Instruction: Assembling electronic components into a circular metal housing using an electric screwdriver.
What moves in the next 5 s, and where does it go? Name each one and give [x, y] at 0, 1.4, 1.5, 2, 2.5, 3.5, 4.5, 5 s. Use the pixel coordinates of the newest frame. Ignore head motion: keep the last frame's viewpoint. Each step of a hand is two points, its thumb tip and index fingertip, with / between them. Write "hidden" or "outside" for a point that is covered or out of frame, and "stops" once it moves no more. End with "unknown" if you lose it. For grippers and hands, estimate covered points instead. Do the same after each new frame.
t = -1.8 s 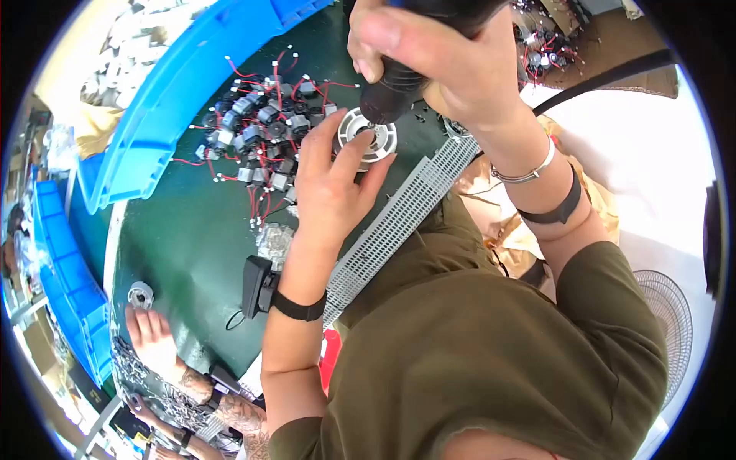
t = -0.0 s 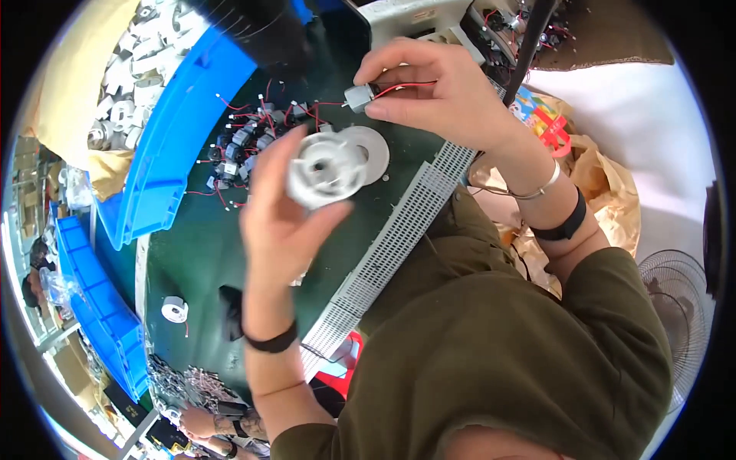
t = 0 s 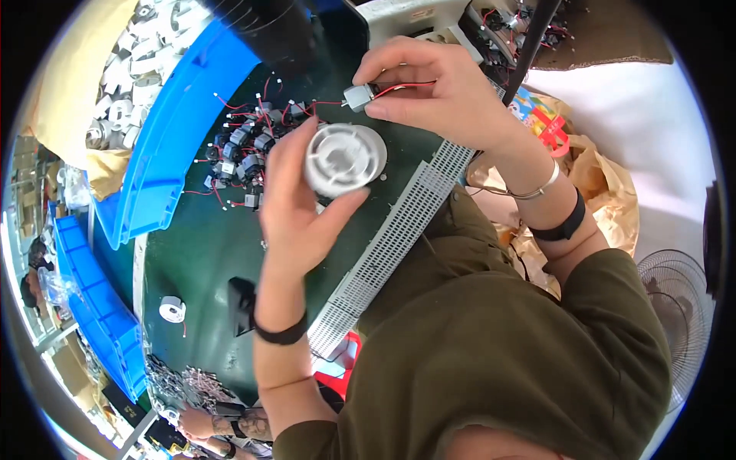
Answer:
black electric screwdriver: [265, 25] outside [455, 18] [475, 34] [488, 51] [375, 91] [375, 92] [325, 54]
round white housing: [342, 160] [352, 155] [348, 156] [344, 161] [349, 159] [365, 145] [372, 143] [182, 264]
small motor with red wire: [360, 97] [349, 154] [346, 155] [342, 163] [347, 159] [364, 145] [371, 144] [182, 264]
left hand: [342, 187]/[296, 124] [369, 173]/[362, 153] [362, 174]/[355, 155] [355, 181]/[350, 158] [361, 178]/[353, 155] [378, 172]/[361, 151] [385, 167]/[366, 150] [191, 257]/[168, 257]

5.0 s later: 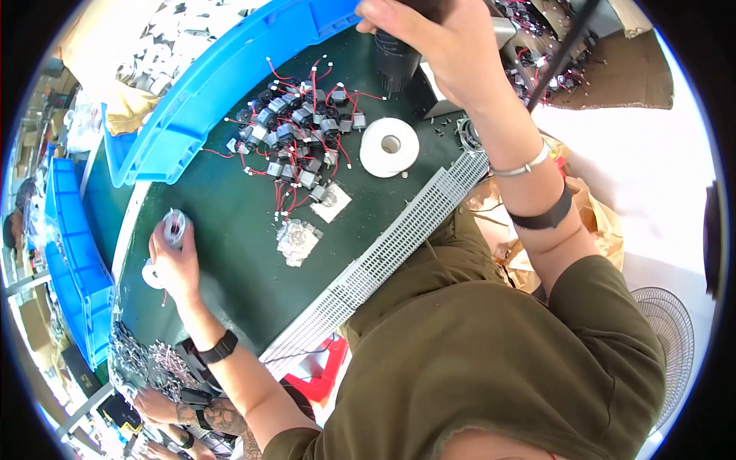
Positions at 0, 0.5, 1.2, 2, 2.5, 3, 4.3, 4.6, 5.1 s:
black electric screwdriver: [399, 44] outside outside outside outside [494, 46] [492, 70] [486, 70] [423, 84]
round white housing: [175, 228] hidden hidden [167, 255] stops
small motor with red wire: [175, 228] hidden hidden [167, 255] stops
round white housing: hidden hidden [280, 79] [403, 137] [407, 142] [418, 138] [422, 137] [422, 136] [408, 140]
small motor with red wire: hidden hidden [389, 128] [388, 140] [392, 147] [379, 147] stops
left hand: [186, 224]/[161, 219] [148, 95]/[134, 85] [237, 107]/[220, 91] [400, 168]/[376, 116] [407, 177]/[386, 134] [380, 170]/[378, 141] [379, 171]/[381, 142] [379, 172]/[381, 143] [388, 169]/[384, 143]
right hand: [361, 8]/outside [333, 126]/[336, 106] [389, 145]/[388, 115] [396, 147]/[393, 129] unknown

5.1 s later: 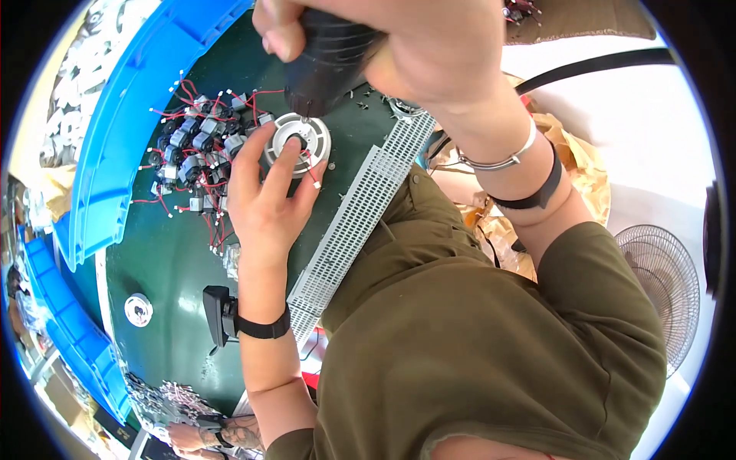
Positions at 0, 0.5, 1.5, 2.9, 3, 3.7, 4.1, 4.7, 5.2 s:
black electric screwdriver: [331, 55] [335, 54] [353, 63] [100, 25] stops
round white housing: [297, 144] [299, 143] [303, 140] [138, 291] stops
round white housing: hidden hidden hidden hidden hidden hidden hidden [80, 143] [302, 145]
small motor with red wire: hidden hidden hidden hidden hidden hidden [230, 114] [290, 55] [320, 114]

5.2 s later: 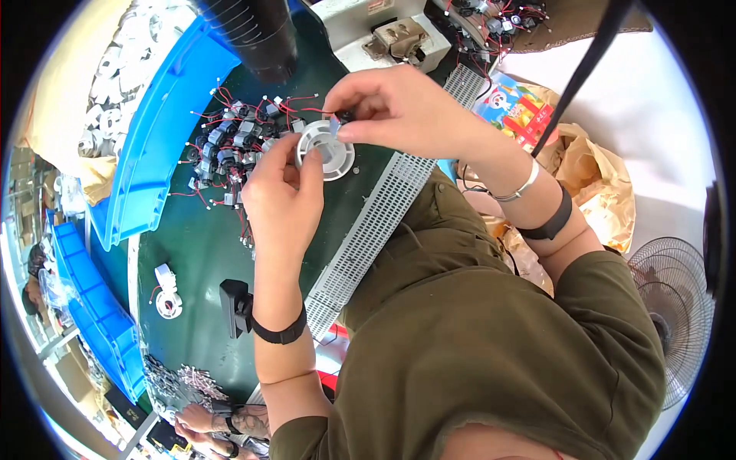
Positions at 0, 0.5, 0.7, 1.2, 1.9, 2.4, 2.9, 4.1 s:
black electric screwdriver: [253, 32] [253, 32] [253, 32] [253, 32] [80, 65] [451, 15] [436, 17] [315, 98]
round white housing: [325, 151] [319, 147] [320, 145] [322, 144] [329, 144] [308, 150] [311, 153] [323, 144]
small motor with red wire: [338, 123] [319, 115] [323, 126] [321, 141] [329, 144] [307, 150] [310, 153] [322, 141]
left hand: [316, 159]/[291, 133] [344, 168]/[289, 113] [344, 167]/[295, 120] [353, 156]/[278, 127] [343, 169]/[327, 145] [318, 170]/[307, 147] [319, 175]/[310, 150] [342, 159]/[321, 143]
right hand: [344, 133]/[327, 110] [334, 124]/[315, 101] [330, 138]/[317, 113] [331, 143]/[328, 131] unknown

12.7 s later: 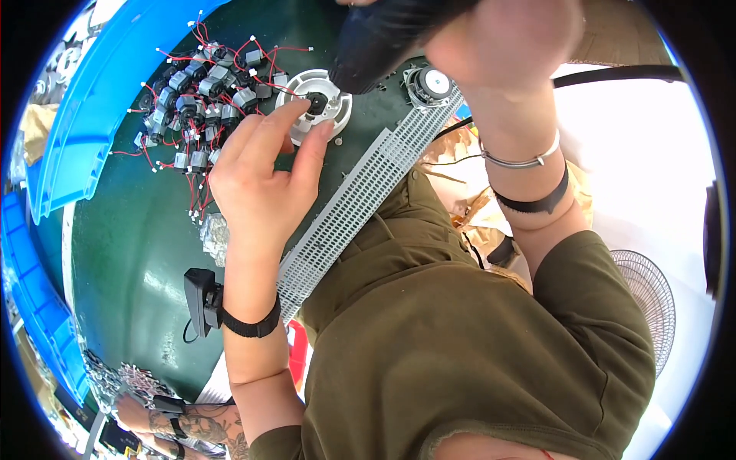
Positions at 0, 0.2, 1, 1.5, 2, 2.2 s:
left hand: [324, 129]/[306, 106] [316, 109]/[313, 98] [228, 54]/[228, 61] [206, 79]/[201, 55] [202, 107]/[196, 88] unknown

